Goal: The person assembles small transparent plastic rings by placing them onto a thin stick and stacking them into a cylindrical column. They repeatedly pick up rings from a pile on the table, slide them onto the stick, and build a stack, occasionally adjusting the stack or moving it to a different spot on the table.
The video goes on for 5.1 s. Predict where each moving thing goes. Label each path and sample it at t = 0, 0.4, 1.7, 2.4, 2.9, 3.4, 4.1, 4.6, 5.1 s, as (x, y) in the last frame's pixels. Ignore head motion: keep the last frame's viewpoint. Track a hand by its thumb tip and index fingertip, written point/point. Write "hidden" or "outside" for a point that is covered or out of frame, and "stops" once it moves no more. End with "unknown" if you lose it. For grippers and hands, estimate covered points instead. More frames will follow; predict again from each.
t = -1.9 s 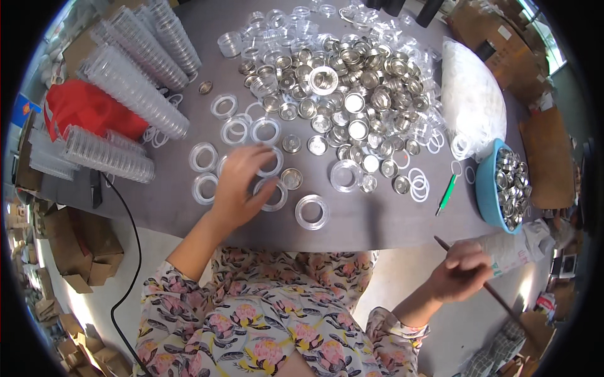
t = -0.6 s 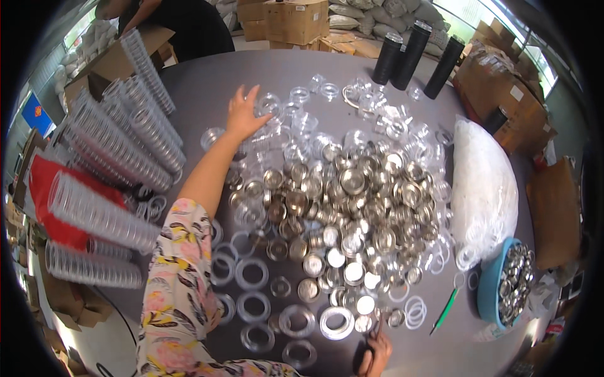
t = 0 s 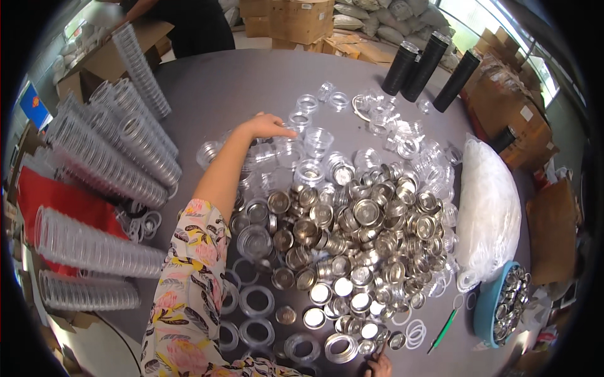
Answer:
thin brown stick: (379, 352) (373, 366) outside outside outside outside stops
short stack of clear plastic rings: (210, 155) (210, 155) (188, 201) outside (331, 376) (341, 366) stops
clear plastic ring: hidden hidden hidden hidden (171, 261) (171, 261) (171, 261) (171, 261) (177, 244)
left hand: (295, 138)/(280, 130) (275, 170)/(257, 164) (181, 209)/(177, 191) outside outside/(271, 374) (250, 348)/(248, 334) (255, 310)/(260, 300) (303, 320)/(309, 311) (198, 240)/(192, 224)
right hand: (366, 369)/(368, 361) (368, 365)/(368, 356) (372, 371)/(375, 364) outside (342, 369)/(343, 366) (333, 367)/(341, 365) stops

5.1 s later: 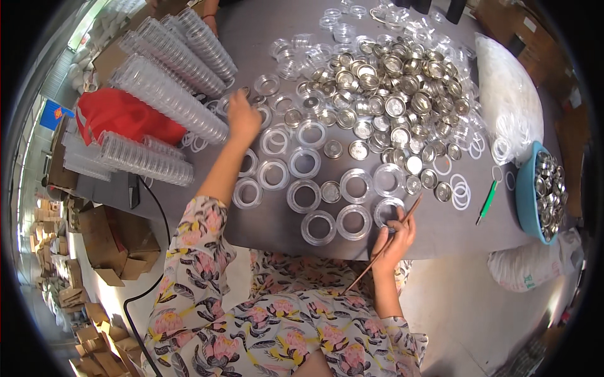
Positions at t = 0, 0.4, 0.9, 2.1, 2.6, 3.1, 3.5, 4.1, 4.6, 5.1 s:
thin brown stick: (384, 248) (384, 247) (385, 248) (404, 247) stops
short stack of clear plastic rings: (388, 213) (387, 212) (388, 213) (428, 205) stops
clear plastic ring: (236, 100) (239, 94) (278, 235) (336, 204) stops
clear plastic ring: (354, 221) (354, 221) (354, 221) (402, 216) stops
white gasket ring: hidden hidden hidden hidden hidden (297, 83) (298, 114) hidden hidden hidden
left hand: (253, 105)/(248, 93) (239, 100)/(239, 91) (276, 259)/(281, 246) (291, 95)/(299, 87) (294, 100)/(297, 92) (294, 82)/(291, 76) (295, 105)/(293, 100) (309, 185)/(316, 178) (307, 168)/(305, 164) (329, 146)/(328, 141)
right hand: (383, 226)/(389, 223) (383, 225)/(390, 222) (379, 227)/(390, 220) (396, 227)/(410, 221) (397, 229)/(409, 223) (398, 226)/(409, 221) stops

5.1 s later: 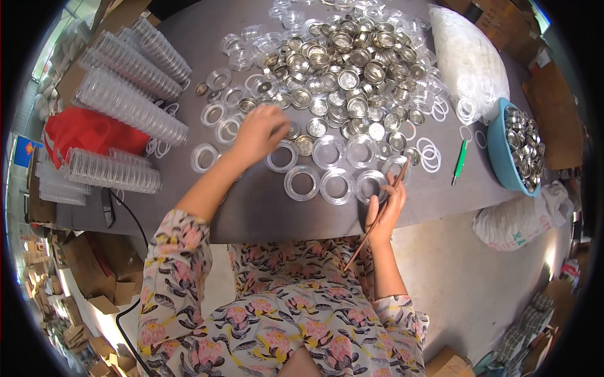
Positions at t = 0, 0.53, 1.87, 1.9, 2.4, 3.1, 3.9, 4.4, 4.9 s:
thin brown stick: (377, 217) (376, 220) (374, 218) (374, 218) (374, 216) (333, 191) (346, 209) (366, 219) (381, 222)
bunch of white gasket rings: hidden hidden hidden hidden (292, 88) (310, 131) (325, 172) (341, 177) (361, 182)
left hand: (286, 128)/(285, 124) (281, 93)/(282, 81) (283, 100)/(285, 91) (283, 100)/(286, 90) (286, 100)/(281, 93) (296, 136)/(303, 128) (303, 172)/(305, 163) (282, 166)/(287, 163) (291, 195)/(297, 190)
right hand: (372, 195)/(382, 188) (370, 198)/(379, 191) (368, 198)/(377, 191) (368, 198)/(377, 191) (371, 196)/(377, 190) (310, 143)/(328, 126) (315, 169)/(311, 161) (343, 174)/(338, 168) (363, 181)/(360, 174)

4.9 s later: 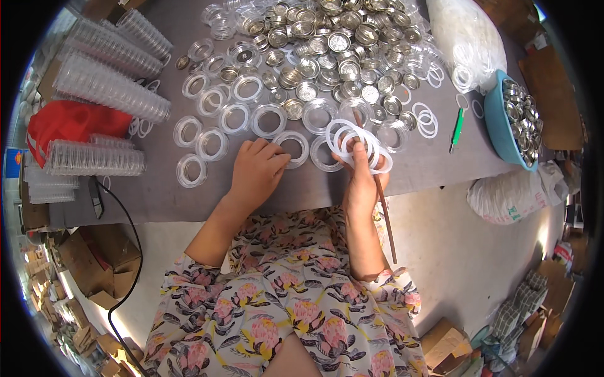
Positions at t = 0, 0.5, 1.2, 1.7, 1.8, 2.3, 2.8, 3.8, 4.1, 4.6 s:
thin brown stick: (379, 188) (391, 189) (396, 183) (408, 187) (408, 188) (388, 189) (406, 185) (410, 188) (426, 199) (421, 197)
bunch of white gasket rings: (357, 146) (371, 149) (377, 148) (396, 155) (395, 155) (365, 161) (387, 158) (399, 160) (426, 175) (421, 173)
left hand: (282, 163)/(288, 157) (306, 132)/(307, 126) (334, 135)/(339, 120) (323, 146)/(325, 140) (323, 167)/(327, 162) (346, 151)/(350, 135) (344, 120)/(339, 114) (379, 145)/(381, 133) (358, 142)/(355, 140) (374, 161)/(376, 149)
right hand: (359, 144)/(355, 138) (373, 142)/(364, 136) (380, 142)/(371, 137) (403, 148)/(389, 142) (402, 149)/(388, 142) (358, 149)/(349, 147) (389, 149)/(380, 144) (402, 150)/(390, 146) (427, 159)/(413, 153) (422, 160)/(406, 148)

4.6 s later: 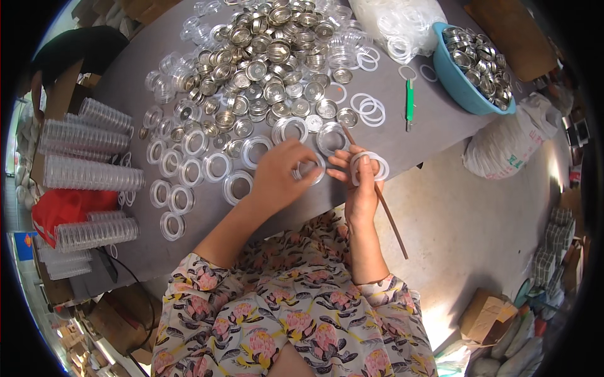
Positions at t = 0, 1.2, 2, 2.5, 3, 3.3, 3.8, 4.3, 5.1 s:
thin brown stick: (378, 191) (393, 191) (358, 160) (383, 183) (350, 190) (295, 197) (284, 208) (273, 203) (272, 217)
clear plastic ring: (240, 188) (240, 188) (240, 188) (240, 188) (240, 189) (246, 225) stops
bunch of white gasket rings: (370, 168) (384, 168) (352, 144) stops
left hand: (317, 173)/(315, 161) (325, 137)/(324, 127) (326, 165)/(325, 154) (308, 184)/(307, 178) (253, 209)/(249, 199) (256, 241)/(249, 227) (270, 233)/(236, 204) stops
right hand: (363, 155)/(349, 147) (392, 156)/(377, 145) (336, 151)/(371, 120) (372, 152)/(382, 133) (345, 167)/(328, 185) (288, 171)/(284, 206) (278, 181)/(278, 222) (247, 183)/(263, 218) (252, 192)/(262, 231)

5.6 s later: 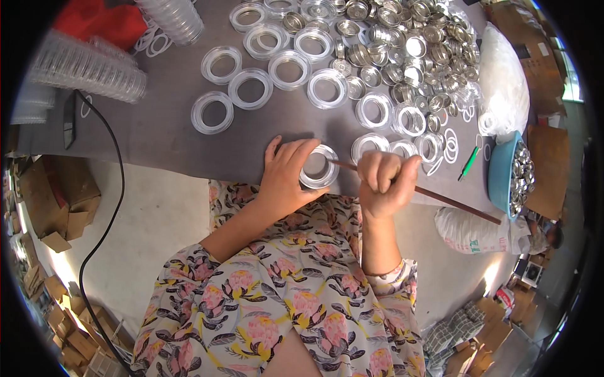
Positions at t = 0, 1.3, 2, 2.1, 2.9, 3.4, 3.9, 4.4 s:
thin brown stick: (415, 189) (406, 182) (416, 196) (424, 201) (405, 138) (393, 123) (393, 123) (423, 178)
clear plastic ring: (317, 167) (317, 171) (312, 146) (312, 146) hidden hidden hidden hidden
clear plastic ring: (212, 112) (212, 112) (238, 120) (300, 135) (310, 156) (306, 159) (307, 159) (315, 150)
left hand: (323, 190)/(318, 143) (323, 194)/(314, 148) (248, 149)/(253, 137) (287, 164)/(296, 156) (322, 177)/(317, 126) (322, 178)/(314, 127) (323, 177)/(312, 126) (264, 115)/(261, 95)
right hand: (417, 155)/(385, 190) (369, 146)/(354, 178) (415, 162)/(376, 187) (429, 168)/(387, 191) (365, 102)/(342, 144) (344, 103)/(330, 149) (356, 103)/(338, 147) (406, 137)/(375, 170)

